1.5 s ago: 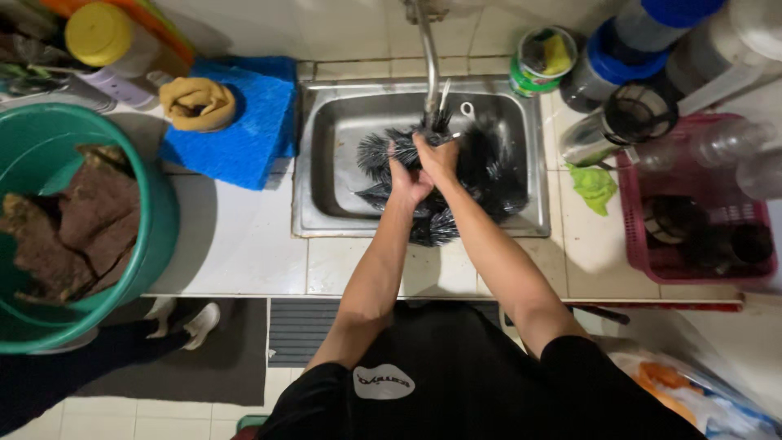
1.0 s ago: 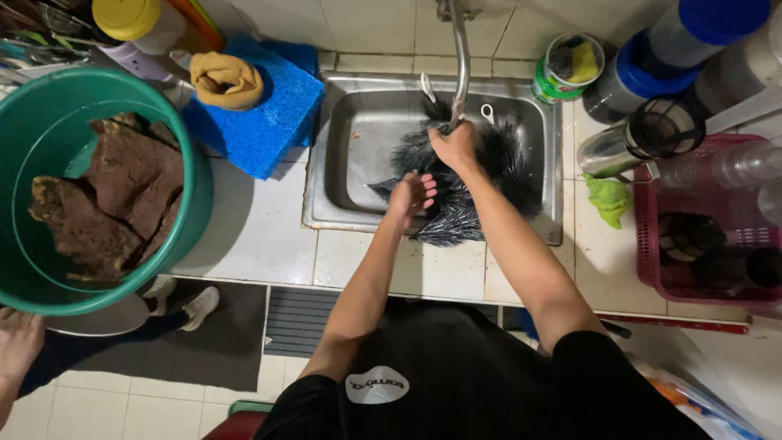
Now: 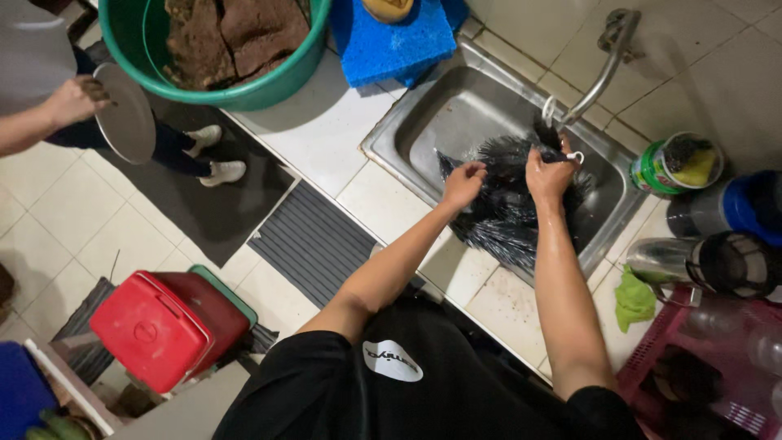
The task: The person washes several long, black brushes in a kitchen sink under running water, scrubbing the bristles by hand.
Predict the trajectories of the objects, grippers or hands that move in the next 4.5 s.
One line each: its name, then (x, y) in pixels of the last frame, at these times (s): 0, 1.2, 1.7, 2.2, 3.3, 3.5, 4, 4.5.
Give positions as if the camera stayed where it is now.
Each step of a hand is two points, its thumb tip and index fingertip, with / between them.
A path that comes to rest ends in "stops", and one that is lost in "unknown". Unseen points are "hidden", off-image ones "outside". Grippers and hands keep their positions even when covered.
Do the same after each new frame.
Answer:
long black bristle brush with white loop: (519, 159) (541, 163) (577, 202) (560, 187) (555, 144) (558, 146) (518, 131) (444, 103)
metal faucet handle: (634, 55) (634, 55) (634, 55) (634, 55) (634, 55) (634, 55) (634, 55) (618, 32)
left hand: (482, 172)/(482, 167) (487, 166)/(489, 159) (523, 165)/(527, 163) (502, 162)/(508, 173) (550, 163)/(551, 160) (552, 161)/(551, 165) (534, 150)/(522, 144) (453, 113)/(457, 103)
right hand: (536, 148)/(544, 136) (585, 146)/(593, 144) (621, 212)/(652, 217) (602, 190)/(629, 187) (537, 148)/(572, 125) (543, 149)/(580, 126) (626, 85)/(618, 90) (603, 43)/(603, 43)

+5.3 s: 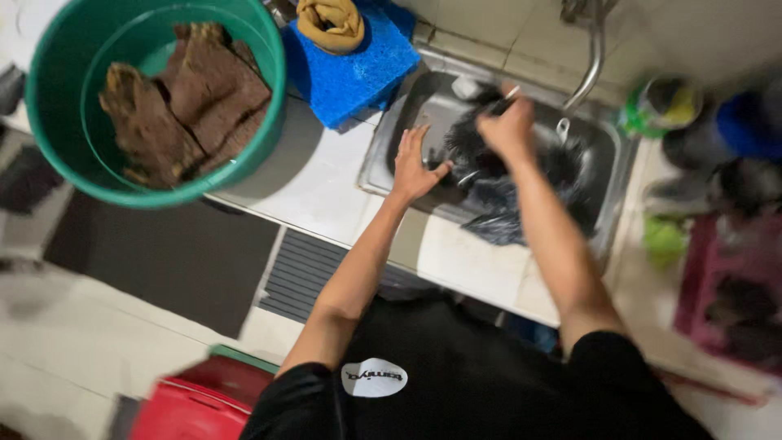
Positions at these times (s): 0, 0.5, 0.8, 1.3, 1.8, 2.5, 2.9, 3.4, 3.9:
long black bristle brush with white loop: (479, 128) (470, 119) (433, 141) (437, 145) (489, 121) (435, 117) (373, 64) (346, 67) (327, 79)
left hand: (449, 170)/(424, 130) (376, 177)/(372, 159) (371, 175)/(369, 159) (403, 138)/(431, 138) (405, 128)/(420, 139) (400, 118)/(427, 128) (351, 108)/(355, 103) (348, 153)/(324, 134) (343, 160)/(342, 169)
right hand: (483, 110)/(494, 93) (483, 111)/(497, 102) (444, 146)/(452, 131) (450, 139)/(462, 120) (473, 132)/(484, 114) (417, 125)/(455, 103) (438, 121)/(464, 96) (433, 38)/(423, 47) (362, 43)/(380, 33)

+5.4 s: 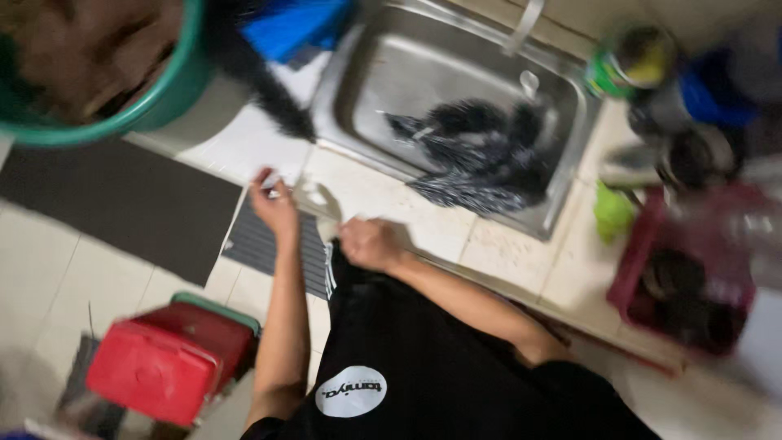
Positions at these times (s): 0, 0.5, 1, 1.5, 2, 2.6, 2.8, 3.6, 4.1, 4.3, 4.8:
long black bristle brush with white loop: (507, 183) (488, 172) (455, 111) (404, 168) (409, 180) (476, 175) (474, 179) (450, 162) (465, 111) (473, 96) (487, 93)
left hand: (279, 179)/(266, 169) (262, 235)/(261, 228) (238, 274)/(240, 264) (278, 271)/(282, 260) (374, 227)/(383, 220) (345, 148)/(372, 159) (394, 124)/(416, 138) (461, 148)/(444, 113) (484, 99)/(458, 75) (496, 104)/(474, 76) (507, 107)/(489, 77)
right hand: (345, 231)/(346, 233) (472, 209)/(469, 169) (435, 135)/(441, 117) (357, 182)/(352, 162) (359, 194)/(374, 164) (521, 164)/(516, 136) (526, 169)/(510, 152) (462, 155)/(467, 137) (490, 131)/(496, 94) (573, 5)/outside outside

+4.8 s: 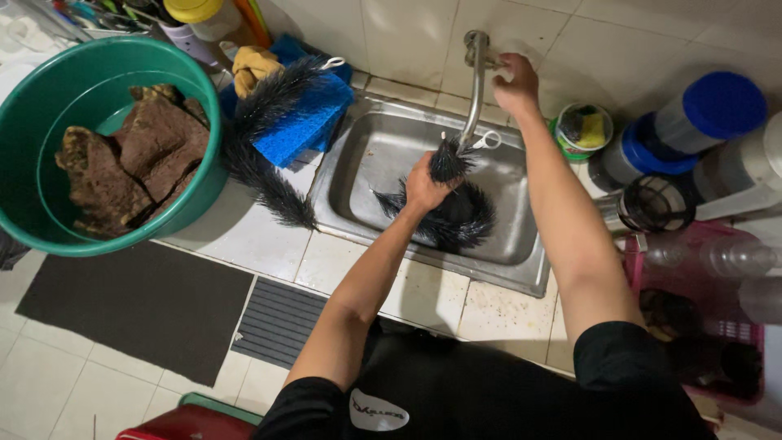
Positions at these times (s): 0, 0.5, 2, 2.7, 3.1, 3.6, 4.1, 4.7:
long black bristle brush with white loop: (447, 169) (459, 178) (459, 183) (463, 172) (456, 170) (454, 180) (451, 180) (460, 170)
left hand: (463, 177)/(444, 156) (469, 183)/(457, 159) (466, 183)/(458, 168) (466, 195)/(448, 166) (460, 196)/(443, 169) (464, 196)/(448, 170) (464, 196)/(450, 169) (464, 181)/(455, 163)
right hand: (497, 76)/(504, 54) (497, 97)/(500, 80) (462, 171)/(467, 157) (449, 158)/(470, 150) (453, 159)/(460, 148) (448, 158)/(449, 165) (448, 160)/(451, 166) (447, 164)/(465, 142)

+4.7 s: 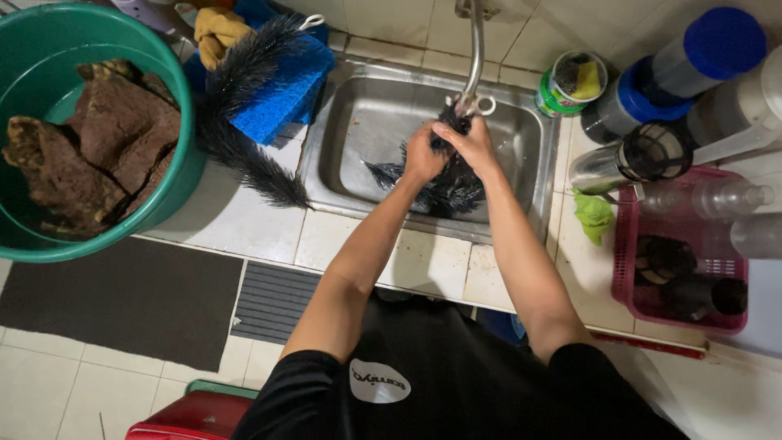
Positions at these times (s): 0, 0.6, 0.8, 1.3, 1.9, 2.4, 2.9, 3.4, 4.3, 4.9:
long black bristle brush with white loop: (450, 132) (443, 143) (437, 144) (447, 153) (451, 151) (433, 142) (430, 119) (429, 102) (425, 131) (424, 125)
left hand: (454, 144)/(445, 125) (403, 136)/(420, 140) (402, 149)/(428, 144) (412, 151)/(441, 150) (425, 133)/(409, 140) (416, 124)/(397, 117) (435, 110)/(431, 103) (432, 94)/(428, 98) (382, 115)/(399, 121) (387, 157)/(436, 167)
right hand: (437, 126)/(455, 101) (462, 163)/(469, 152) (443, 166)/(449, 151) (454, 176)/(465, 157) (478, 196)/(507, 182) (466, 163)/(493, 137) (438, 157)/(448, 119) (442, 129)/(458, 105) (445, 133)/(459, 118) (449, 110)/(458, 117)

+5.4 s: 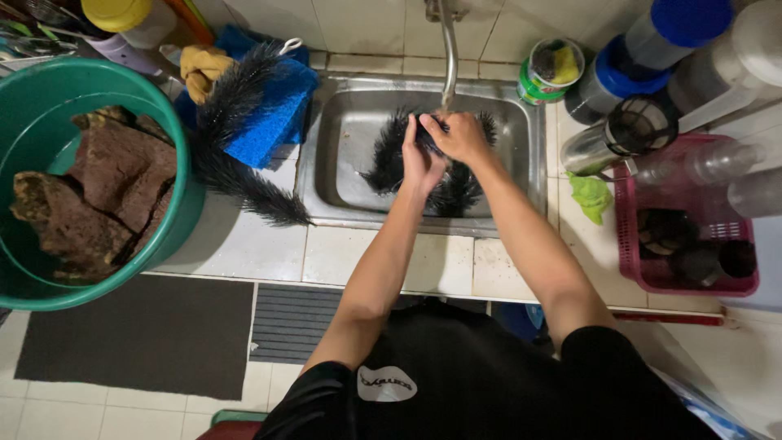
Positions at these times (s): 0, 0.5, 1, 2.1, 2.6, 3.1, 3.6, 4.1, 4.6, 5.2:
long black bristle brush with white loop: (422, 132) (416, 130) (410, 157) (424, 150) (412, 165) (403, 163) (399, 167) (389, 153) (389, 152) (397, 126)
left hand: (411, 123)/(435, 121) (398, 108)/(410, 111) (388, 134)/(396, 135) (385, 132)/(394, 138) (393, 139)/(400, 148) (393, 137)/(395, 144) (391, 141)/(393, 151) (392, 128)/(391, 141) (396, 148)/(392, 146) (417, 122)/(415, 117)
right hand: (422, 120)/(432, 116) (458, 140)/(451, 144) (425, 118)/(430, 126) (470, 120)/(445, 123) (438, 128)/(438, 141) (432, 113)/(438, 130) (439, 108)/(446, 127) (443, 97)/(439, 100) (442, 108)/(444, 123) (452, 124)/(425, 131)

